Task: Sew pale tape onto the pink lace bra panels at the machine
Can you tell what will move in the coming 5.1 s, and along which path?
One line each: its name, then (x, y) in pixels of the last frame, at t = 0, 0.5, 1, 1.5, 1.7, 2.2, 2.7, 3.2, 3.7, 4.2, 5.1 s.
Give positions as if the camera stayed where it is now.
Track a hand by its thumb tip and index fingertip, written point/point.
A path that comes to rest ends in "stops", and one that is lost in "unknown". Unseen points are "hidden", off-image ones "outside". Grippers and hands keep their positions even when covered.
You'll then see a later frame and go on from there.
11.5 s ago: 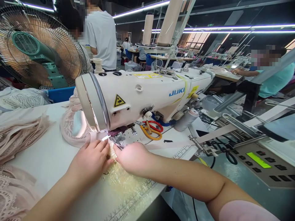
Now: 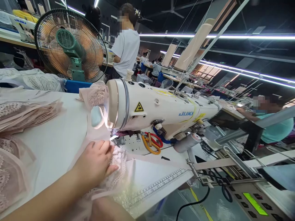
pink lace bra panel: (105, 175) (106, 175) (105, 176) (100, 179) (100, 178) (96, 175) (93, 176) (89, 176) (86, 183) (84, 176) (83, 176)
pale tape strip: (154, 160) (154, 160) (154, 160) (154, 160) (154, 160) (154, 160) (154, 160) (165, 165) stops
left hand: (116, 163)/(113, 147) (115, 164)/(112, 147) (114, 164)/(113, 146) (112, 162)/(113, 145) (112, 160)/(112, 144) (109, 156)/(110, 141) (109, 167)/(109, 171) (103, 158)/(109, 162) (107, 161)/(114, 160) (100, 150)/(112, 151) (92, 138)/(102, 137)

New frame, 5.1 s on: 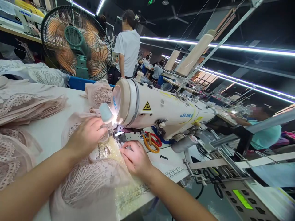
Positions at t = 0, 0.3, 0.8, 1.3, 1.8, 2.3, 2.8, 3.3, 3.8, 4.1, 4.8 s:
pink lace bra panel: (88, 169) (89, 159) (99, 164) (102, 164) (104, 162) (105, 160) (107, 154) (103, 153) (102, 150) (100, 149) (109, 151)
pale tape strip: (164, 163) (165, 161) (164, 156) stops
left hand: (97, 133)/(105, 133) (112, 165)/(108, 165) (99, 143)/(107, 133) (98, 143)/(108, 138) (99, 142)/(109, 138) (107, 143)/(110, 136) (110, 135)/(108, 132) (92, 169)/(95, 143) (94, 145)/(98, 126) (96, 139)/(95, 123) (109, 143)/(109, 138)
right hand: (124, 153)/(118, 151) (135, 154)/(128, 151) (113, 174)/(116, 183) (118, 168)/(113, 159) (121, 163)/(116, 157) (121, 157)/(116, 153) (123, 157)/(120, 155) (132, 169)/(122, 161) (126, 165)/(115, 143) (125, 169)/(115, 141) (132, 171)/(122, 160)

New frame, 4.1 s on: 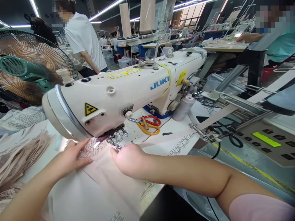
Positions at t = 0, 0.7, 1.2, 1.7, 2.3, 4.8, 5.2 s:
pink lace bra panel: (100, 163) (103, 164) (97, 158) (93, 153) (83, 148) (79, 148) (79, 148)
pale tape strip: (161, 139) (161, 139) (161, 139) (161, 139) (161, 139) (169, 157) (169, 154)
left hand: (92, 156)/(88, 140) (99, 158)/(100, 151) (113, 181)/(123, 174) (112, 176)/(120, 169) (102, 162)/(113, 155) unknown
right hand: (130, 169)/(112, 148) (136, 169)/(124, 163) (138, 171)/(130, 170) (133, 165)/(121, 161) (132, 167)/(113, 147) (126, 163)/(121, 157) (125, 163)/(121, 158)

